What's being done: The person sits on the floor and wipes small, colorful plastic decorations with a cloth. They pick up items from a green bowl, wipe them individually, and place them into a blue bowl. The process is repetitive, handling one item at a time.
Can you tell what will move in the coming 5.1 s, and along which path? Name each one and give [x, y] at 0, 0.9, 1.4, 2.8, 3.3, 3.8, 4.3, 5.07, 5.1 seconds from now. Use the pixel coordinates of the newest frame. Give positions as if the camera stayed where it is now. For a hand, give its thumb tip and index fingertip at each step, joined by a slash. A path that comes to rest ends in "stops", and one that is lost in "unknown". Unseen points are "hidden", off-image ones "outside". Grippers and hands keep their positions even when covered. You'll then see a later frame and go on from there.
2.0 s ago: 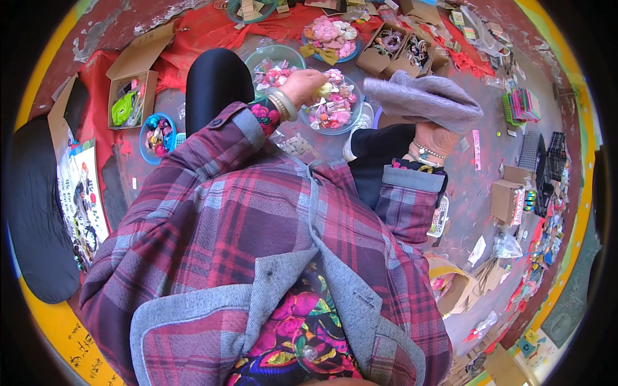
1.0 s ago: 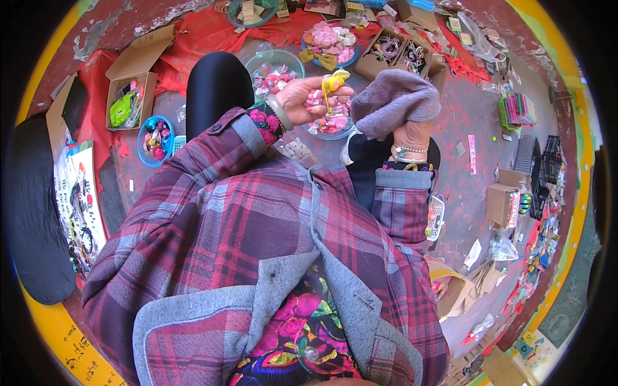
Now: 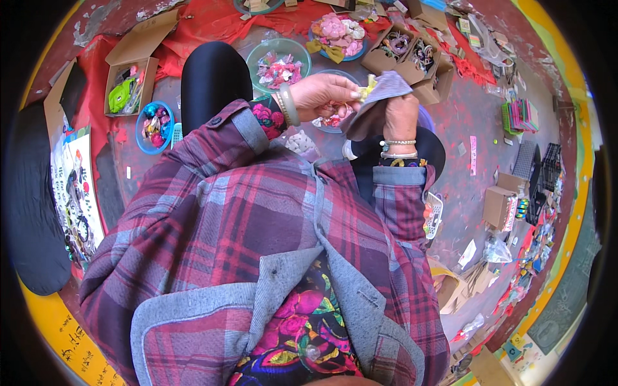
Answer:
purple cloth: [380, 98] [420, 108] [415, 111] [407, 102] [402, 97] [410, 102] [375, 91] stops
yellow flower hair clip: [367, 90] [346, 81] [324, 81] [349, 94] stops
small white and pink hair clip: hidden hidden hidden hidden hidden [325, 77] [350, 77] [359, 92] [360, 92]
left hand: [355, 93]/[357, 97] [332, 77]/[351, 73] [322, 83]/[321, 83] [264, 114]/[262, 112] [272, 122]/[270, 119] [325, 76]/[329, 78] [346, 76]/[346, 76] [360, 94]/[362, 95] [360, 94]/[362, 96]
right hand: [389, 80]/[381, 77] [459, 106]/[450, 98] [454, 106]/[442, 100] [450, 94]/[436, 91] [445, 87]/[429, 87] [448, 98]/[425, 87] [377, 86]/[372, 65] [376, 86]/[376, 82] [378, 86]/[377, 82]

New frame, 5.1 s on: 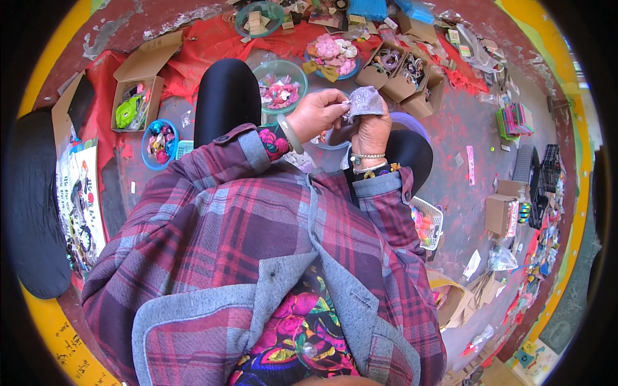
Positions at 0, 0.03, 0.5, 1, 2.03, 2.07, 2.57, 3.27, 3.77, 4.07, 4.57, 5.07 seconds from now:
purple cloth: [363, 104] [364, 104] [398, 120] [417, 128] [388, 115] [388, 114] [381, 111] [367, 115] [396, 120] [398, 121] [414, 121] [384, 96]
small white and pink hair clip: [348, 104] [349, 104] [329, 96] hidden hidden hidden hidden hidden hidden hidden hidden hidden
pink and white flower hair clip: hidden hidden hidden hidden [343, 107] [343, 106] [348, 101] [354, 109] [340, 93] [344, 99] hidden hidden
left hand: [348, 106]/[351, 107] [348, 106]/[351, 108] [329, 95]/[329, 96] [331, 95]/[332, 100] [343, 110]/[352, 93] [343, 109]/[352, 93] [341, 100]/[349, 94] [351, 114]/[356, 106] [336, 91]/[343, 91] [339, 96]/[341, 99] [292, 131]/[290, 128] [290, 124]/[286, 124]
right hand: [363, 97]/[363, 93] [365, 97]/[364, 94] [436, 108]/[425, 105] [451, 121]/[440, 118] [393, 105]/[388, 98] [395, 104]/[389, 98] [384, 105]/[380, 91] [373, 104]/[365, 100] [428, 110]/[414, 101] [429, 110]/[416, 102] [468, 127]/[451, 106] [386, 79]/[378, 72]

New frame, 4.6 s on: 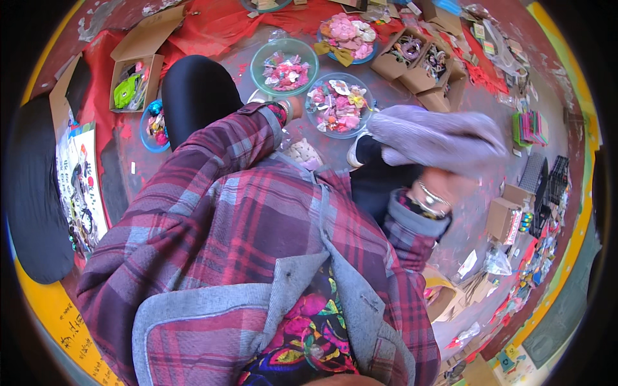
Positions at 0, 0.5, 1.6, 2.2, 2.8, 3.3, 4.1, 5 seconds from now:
purple cloth: [436, 139] [409, 109] [422, 80] [423, 78] [410, 96] [343, 161] [369, 167] [377, 158]
bright pink flower hair clip: hidden hidden hidden [292, 41] [319, 65] [297, 99] [311, 106] [334, 120]
teal hair clip: hidden hidden hidden [301, 48] [300, 75] [293, 137] hidden hidden
left hand: [299, 116]/[298, 112] [297, 108]/[294, 106] [303, 79]/[305, 76] [291, 47]/[303, 39] [298, 45]/[314, 47] [317, 118]/[327, 94] [335, 121]/[337, 114] [353, 144]/[351, 140]
right hand: [493, 159]/[480, 130] [413, 90]/[405, 77] [410, 76]/[422, 68] [408, 66]/[411, 45] [380, 84]/[384, 71] [315, 152]/[320, 120] [335, 151]/[346, 121] [350, 145]/[354, 130]

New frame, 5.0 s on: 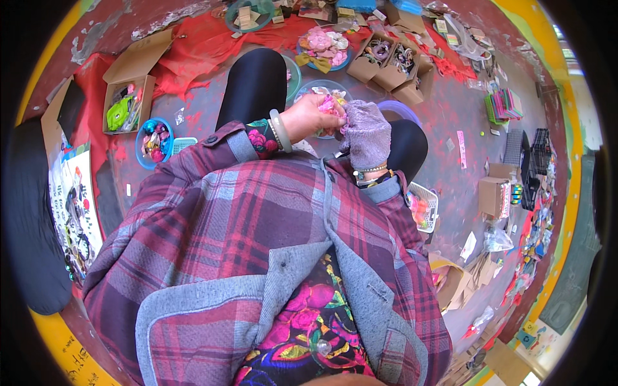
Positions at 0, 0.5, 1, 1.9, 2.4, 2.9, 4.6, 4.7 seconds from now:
purple cloth: [366, 131] [382, 139] [396, 141] [375, 130] [365, 133] [368, 132] [372, 138] [373, 138]
bright pink flower hair clip: [326, 103] [327, 98] [320, 81] [328, 123] [334, 136] [334, 140] [342, 103] [344, 103]
light pink flower hair clip: hidden hidden hidden [336, 105] [341, 118] [348, 121] hidden hidden
teal hair clip: hidden hidden hidden [307, 124] [318, 138] [317, 141] [313, 116] [315, 116]
left hand: [344, 121]/[342, 119] [343, 112]/[343, 110] [334, 91]/[334, 85] [326, 124]/[350, 112] [346, 111]/[351, 122] [348, 111]/[351, 129] [331, 98]/[343, 109] [332, 98]/[343, 110]
right hand: [342, 124]/[344, 111] [375, 124]/[373, 116] [410, 125]/[402, 120] [358, 121]/[365, 108] [345, 123]/[344, 107] [349, 122]/[356, 113] [360, 129]/[364, 122] [359, 128]/[363, 119]

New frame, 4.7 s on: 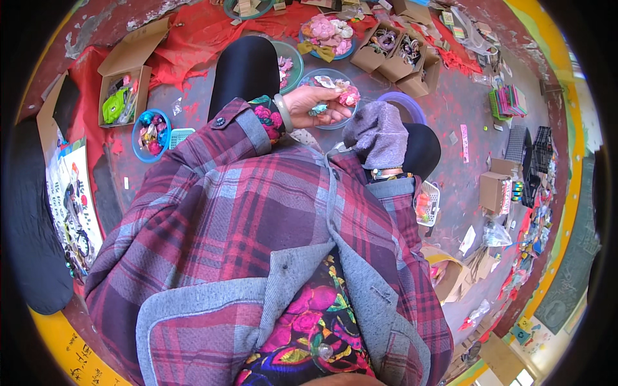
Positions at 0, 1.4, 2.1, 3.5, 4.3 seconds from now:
bright pink flower hair clip: [350, 96] [350, 98] [352, 112] hidden hidden
teal hair clip: [319, 109] [318, 109] [325, 122] [340, 98] [351, 111]
left hand: [337, 91]/[348, 104] [337, 93]/[346, 103] [344, 107]/[350, 117] [337, 99]/[349, 96] [347, 113]/[355, 114]
right hand: [365, 123]/[369, 114] [356, 122]/[357, 103] [346, 128]/[353, 112] [392, 107]/[378, 107] [353, 127]/[358, 103]

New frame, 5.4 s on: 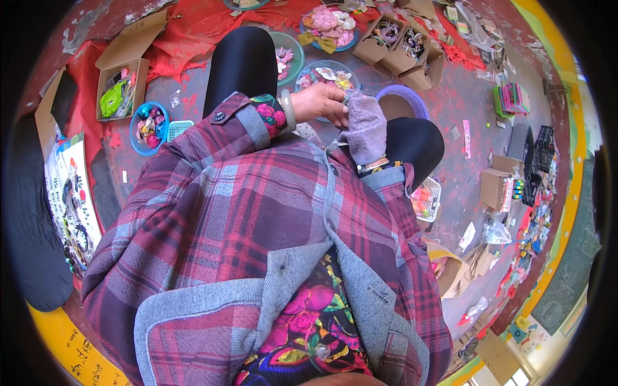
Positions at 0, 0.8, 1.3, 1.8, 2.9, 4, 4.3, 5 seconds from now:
purple cloth: [365, 126] [365, 128] [394, 126] [397, 125] [363, 66] [366, 73] [377, 71] [380, 63]
teal hair clip: [347, 98] [347, 99] [337, 79] hidden hidden hidden hidden hidden
white, pink and blue hair clip bunch: hidden hidden hidden hidden [271, 64] [272, 20] [256, 6] hidden
left hand: [348, 108]/[354, 112] [348, 114]/[351, 115] [338, 85]/[334, 82] [288, 41]/[296, 47] [276, 80]/[277, 64] [262, 26]/[268, 18] [236, 2]/outside [307, 53]/[308, 54]
right hand: [344, 115]/[348, 98] [342, 118]/[349, 102] [385, 117]/[394, 108] [392, 115]/[409, 100] [363, 44]/[356, 54] [354, 51]/[354, 56] [367, 52]/[367, 52] [383, 42]/[376, 53]

